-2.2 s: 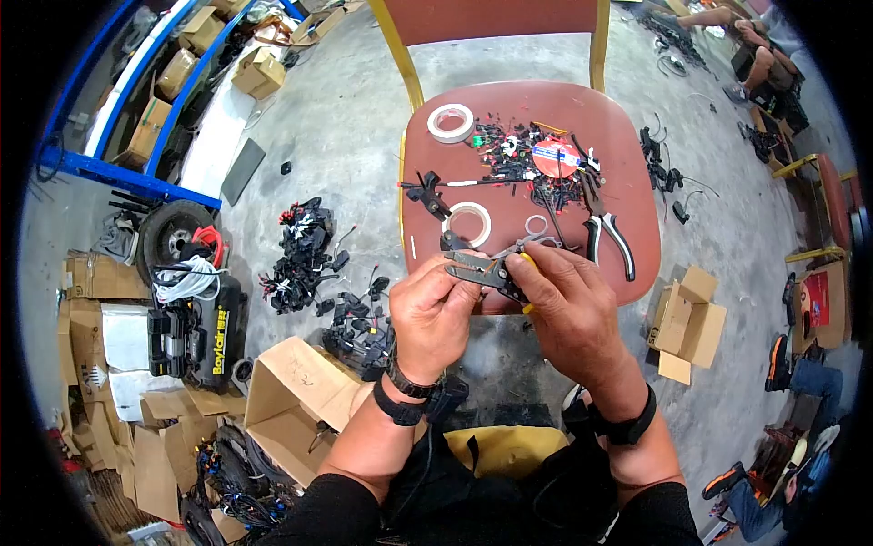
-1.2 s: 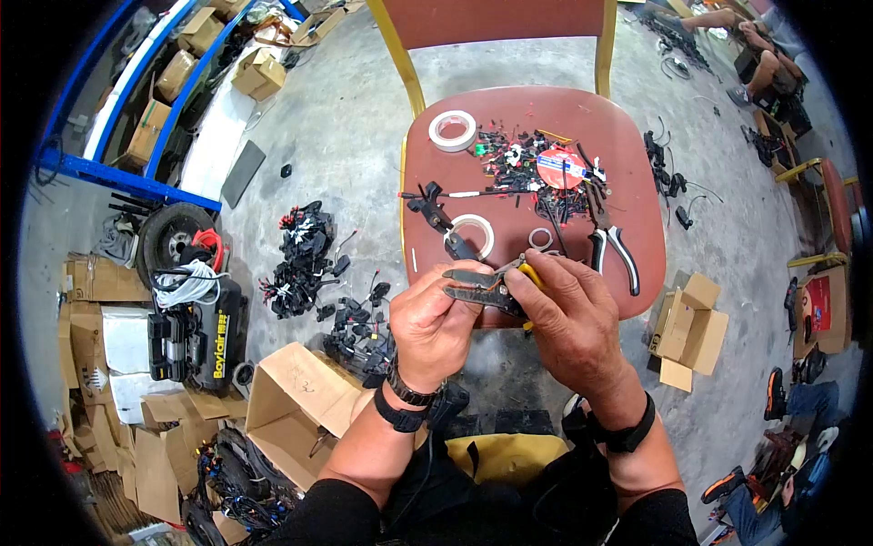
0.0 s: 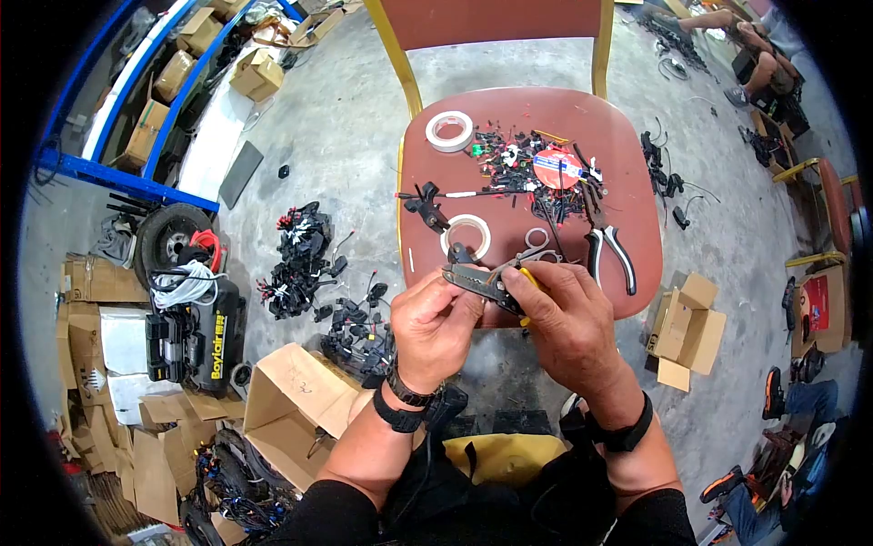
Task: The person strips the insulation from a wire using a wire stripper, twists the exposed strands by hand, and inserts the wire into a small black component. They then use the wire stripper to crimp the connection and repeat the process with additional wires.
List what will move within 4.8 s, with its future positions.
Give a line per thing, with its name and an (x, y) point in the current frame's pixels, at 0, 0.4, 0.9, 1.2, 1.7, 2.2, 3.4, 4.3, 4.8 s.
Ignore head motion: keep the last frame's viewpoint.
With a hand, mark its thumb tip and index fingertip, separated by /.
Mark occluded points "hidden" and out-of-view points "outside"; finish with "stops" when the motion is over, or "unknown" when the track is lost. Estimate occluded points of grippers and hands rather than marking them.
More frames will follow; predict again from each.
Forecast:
yellow-handled wire stripper: (510, 291) (514, 293) (535, 289) (546, 283) (563, 268) (569, 257) (577, 249) (577, 256) (575, 264)
small black component with wire: (461, 255) (491, 310) (507, 301) (517, 294) (533, 285) (544, 274) (553, 264) (548, 277) (545, 284)
left hand: (478, 290)/(483, 279) (485, 290)/(488, 281) (510, 289)/(497, 286) (524, 279)/(510, 281) (539, 260)/(522, 264) (548, 248)/(527, 252) (560, 243)/(539, 243) (553, 247)/(539, 247) (550, 260)/(544, 255)
right hand: (529, 308)/(511, 270) (532, 311)/(517, 273) (529, 311)/(528, 281) (541, 300)/(540, 280) (554, 284)/(554, 263) (561, 273)/(562, 257) (569, 260)/(567, 237) (577, 273)/(581, 254) (583, 278)/(582, 261)

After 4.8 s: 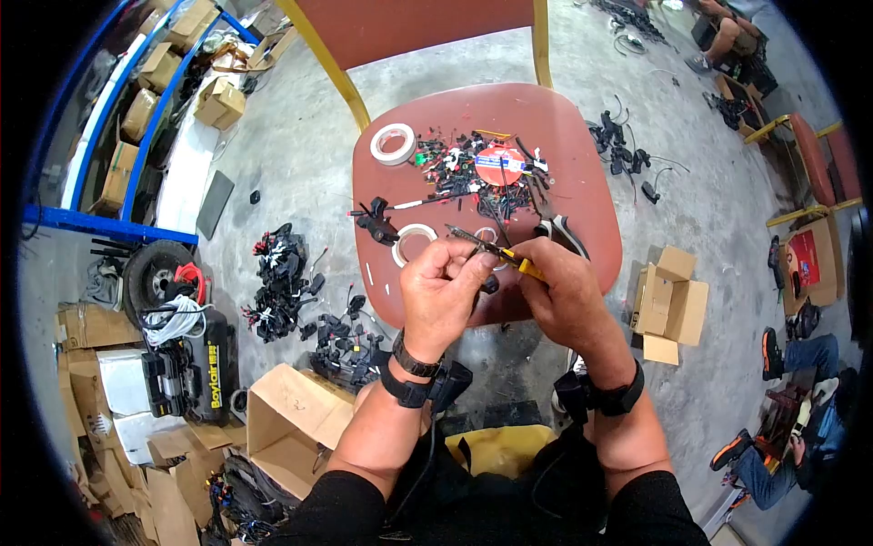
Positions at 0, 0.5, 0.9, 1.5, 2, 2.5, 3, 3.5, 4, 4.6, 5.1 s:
yellow-handled wire stripper: (517, 261) (521, 259) (522, 246) (527, 229) (523, 243) (529, 254) (516, 266) (550, 237) (556, 203) (570, 209) (570, 209)
small black component with wire: (488, 284) (490, 287) (493, 276) (499, 262) (494, 274) (488, 292) (486, 301) (485, 300) (503, 275) (498, 320) (500, 316)
left hand: (490, 260)/(485, 256) (493, 251)/(482, 258) (495, 239)/(482, 248) (500, 228)/(490, 235) (487, 237)/(485, 230) (474, 257)/(474, 257) (479, 260)/(480, 256) (483, 262)/(476, 245) (477, 266)/(476, 236) (479, 287)/(485, 275) (480, 297)/(482, 287)
right hand: (527, 273)/(522, 257) (524, 274)/(527, 256) (528, 262)/(530, 246) (529, 243)/(534, 227) (526, 256)/(527, 240) (531, 266)/(533, 255) (524, 276)/(518, 261) (552, 249)/(553, 231) (557, 218)/(565, 190) (490, 273)/(479, 259) (488, 281)/(484, 280)

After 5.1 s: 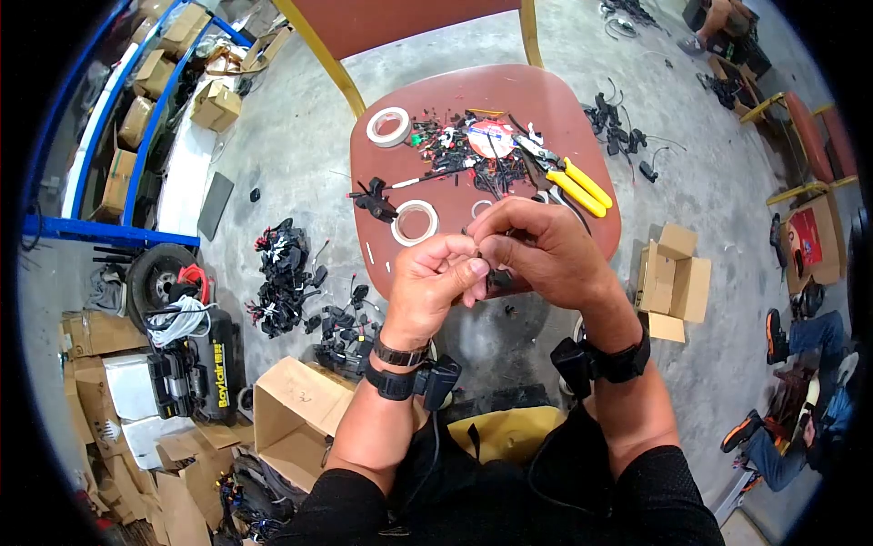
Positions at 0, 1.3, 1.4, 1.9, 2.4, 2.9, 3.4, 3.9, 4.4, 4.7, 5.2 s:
small black component with wire: (499, 280) (470, 292) (473, 296) (445, 286) (473, 290) (474, 289) (502, 292) (487, 293) (476, 286) (478, 282) (489, 279)
left hand: (479, 262)/(481, 254) (479, 279)/(479, 272) (475, 278)/(475, 273) (466, 275)/(459, 274) (471, 263)/(466, 253) (474, 271)/(473, 259) (493, 290)/(495, 282) (480, 278)/(479, 268) (475, 272)/(473, 266) (473, 270)/(468, 262) (483, 277)/(482, 266)
right hand: (486, 243)/(481, 243) (493, 271)/(499, 262) (489, 271)/(493, 263) (475, 273)/(477, 263) (473, 262)/(475, 245) (487, 248)/(491, 244) (508, 273)/(511, 267) (489, 273)/(488, 256) (478, 264)/(480, 255) (480, 257)/(483, 250) (499, 250)/(498, 248)

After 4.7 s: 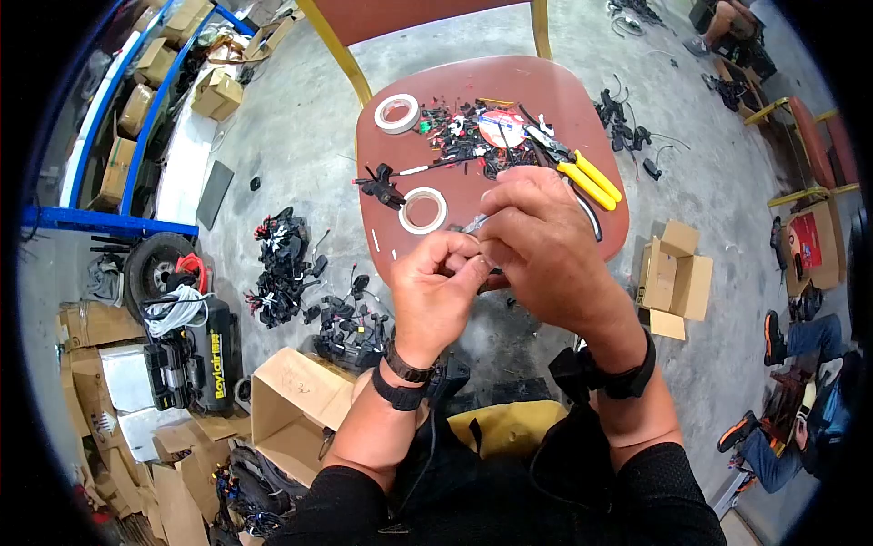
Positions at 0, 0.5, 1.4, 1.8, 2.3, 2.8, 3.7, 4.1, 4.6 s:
small black component with wire: (491, 270) (502, 267) (459, 267) (498, 263) (493, 252) (491, 261) (475, 291) (477, 285) (470, 295)
left hand: (485, 258)/(480, 250) (495, 266)/(495, 254) (485, 256)/(480, 251) (492, 251)/(486, 248) (484, 235)/(474, 233) (485, 237)/(473, 238) (485, 256)/(481, 241) (482, 252)/(481, 239) (481, 258)/(485, 249)
right hand: (495, 244)/(499, 237) (514, 238)/(514, 236) (499, 243)/(500, 239) (499, 229)/(503, 221) (500, 226)/(495, 205) (493, 229)/(497, 225) (498, 245)/(506, 237) (498, 246)/(503, 239) (495, 263)/(486, 249)

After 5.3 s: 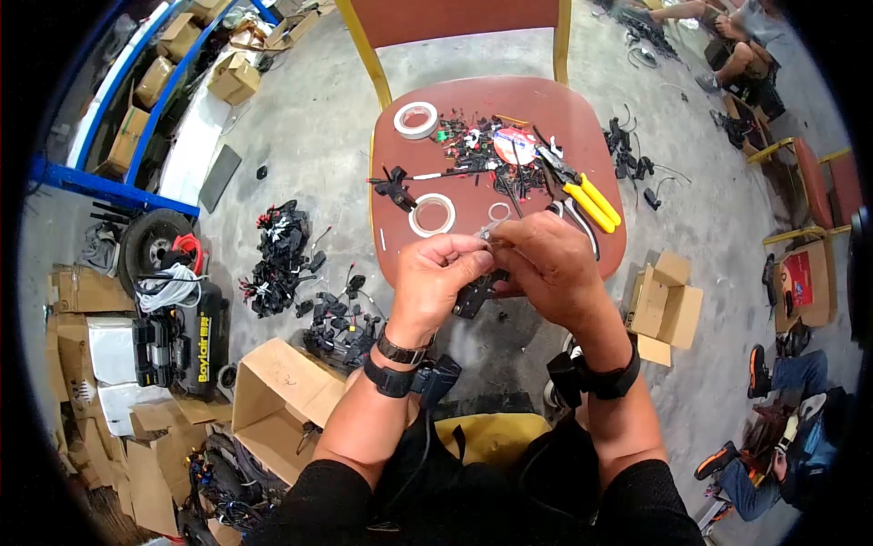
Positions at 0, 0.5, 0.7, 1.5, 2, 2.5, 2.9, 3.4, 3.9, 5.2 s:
small black component with wire: (475, 295) (477, 296) (491, 296) (484, 282) (482, 276) (462, 269) (486, 279) (505, 282) (502, 291) (503, 283)
left hand: (486, 257)/(488, 247) (488, 261)/(491, 248) (495, 271)/(500, 253) (503, 285)/(505, 279) (493, 279)/(494, 273) (484, 258)/(480, 256) (489, 261)/(489, 251) (498, 272)/(499, 263) (500, 276)/(492, 269) (497, 264)/(494, 262)
right hand: (506, 251)/(503, 239) (506, 250)/(508, 246) (514, 257)/(517, 252) (525, 278)/(527, 277) (512, 270)/(510, 266) (506, 254)/(508, 242) (511, 241)/(514, 236) (524, 252)/(527, 248) (514, 258)/(516, 250) (531, 229)/(526, 212)

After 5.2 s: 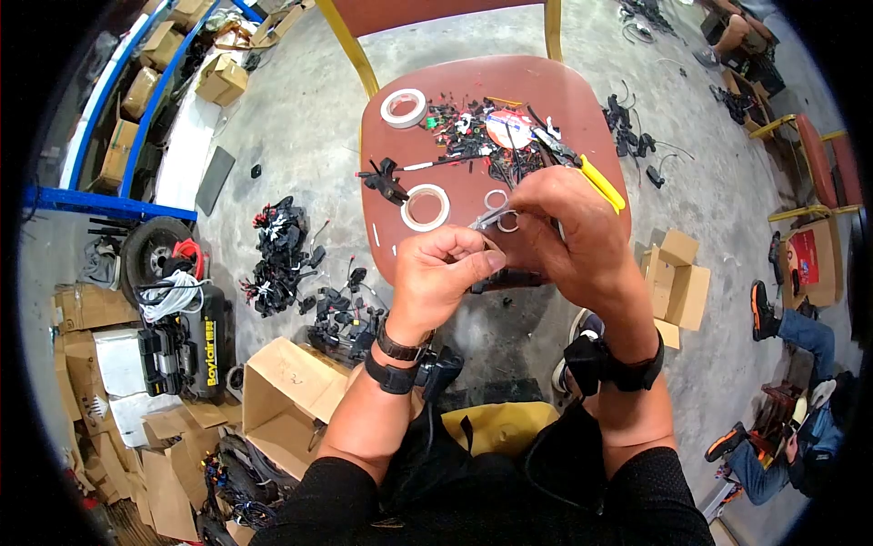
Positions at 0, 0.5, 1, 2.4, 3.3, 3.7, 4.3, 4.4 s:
small black component with wire: (502, 278) (506, 303) (496, 296) (506, 311) (511, 316) (477, 278) (472, 249) (471, 249)
left hand: (494, 259)/(491, 255) (493, 266)/(490, 261) (492, 258)/(498, 247) (495, 268)/(497, 258) (504, 296)/(491, 290) (501, 280)/(495, 270) (476, 220)/(467, 215) (473, 215)/(464, 212)
right hand: (528, 220)/(522, 204) (501, 229)/(485, 196) (496, 223)/(483, 200) (498, 241)/(480, 203) (506, 273)/(504, 249) (516, 260)/(509, 250) (502, 214)/(504, 192) (491, 225)/(494, 194)

